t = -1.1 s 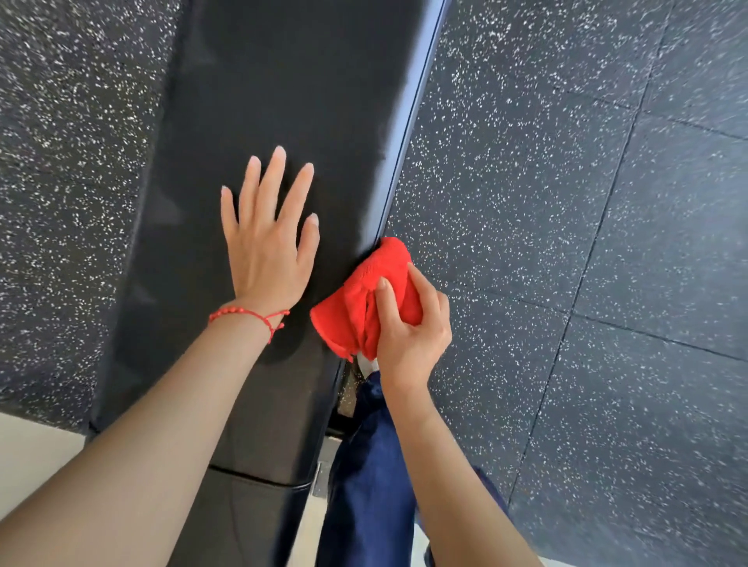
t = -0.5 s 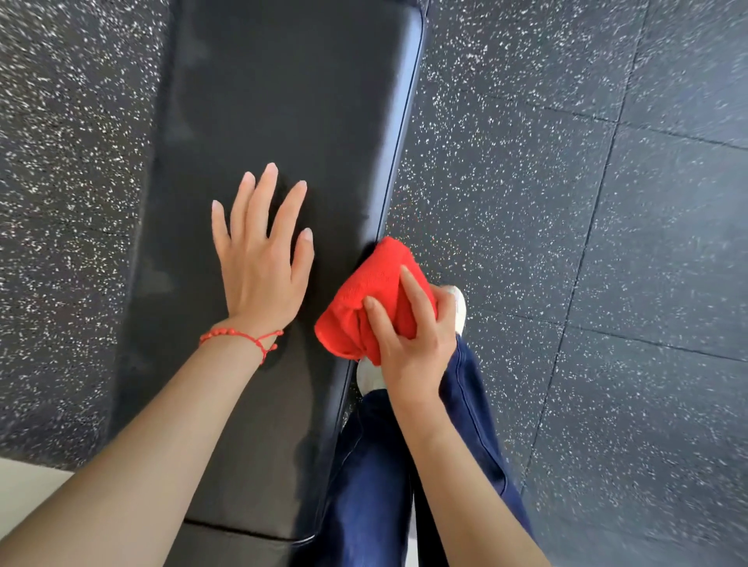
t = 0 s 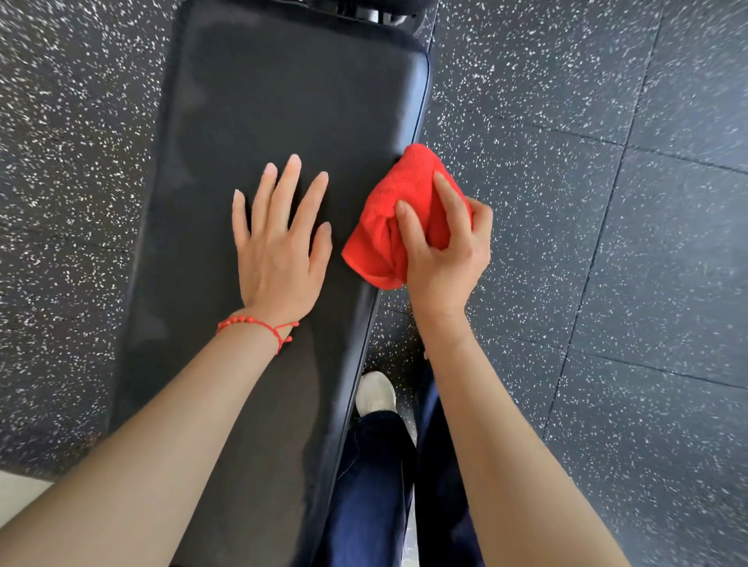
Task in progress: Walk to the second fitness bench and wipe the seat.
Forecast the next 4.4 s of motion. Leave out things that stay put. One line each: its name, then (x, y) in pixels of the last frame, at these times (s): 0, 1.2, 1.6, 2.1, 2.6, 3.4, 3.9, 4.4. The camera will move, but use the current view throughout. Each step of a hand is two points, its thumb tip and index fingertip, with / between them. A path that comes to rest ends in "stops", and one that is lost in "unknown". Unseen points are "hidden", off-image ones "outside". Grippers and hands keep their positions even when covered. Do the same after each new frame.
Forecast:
red cleaning cloth: (403, 216) (422, 169) (453, 130) outside outside outside outside outside
left hand: (318, 223)/(318, 176) (352, 124)/(349, 65) (361, 78)/(350, 37) outside outside outside outside outside
right hand: (400, 205)/(434, 181) (429, 159)/(449, 143) (457, 118)/(480, 99) outside outside outside outside outside

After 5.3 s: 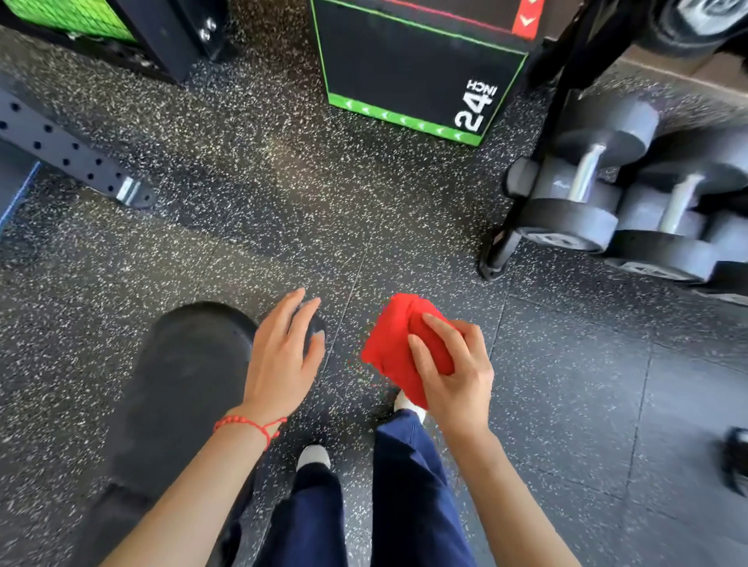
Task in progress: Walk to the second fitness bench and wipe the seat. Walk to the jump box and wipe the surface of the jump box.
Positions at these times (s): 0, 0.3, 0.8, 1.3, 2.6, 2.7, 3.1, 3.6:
red cleaning cloth: (406, 345) (489, 277) (500, 114) outside outside outside outside outside
left hand: (319, 333)/(314, 303) (385, 272)/(382, 242) (405, 114)/(405, 83) outside outside outside outside outside
right hand: (410, 335)/(424, 315) (500, 266)/(512, 248) (513, 104)/(529, 85) outside outside outside outside outside

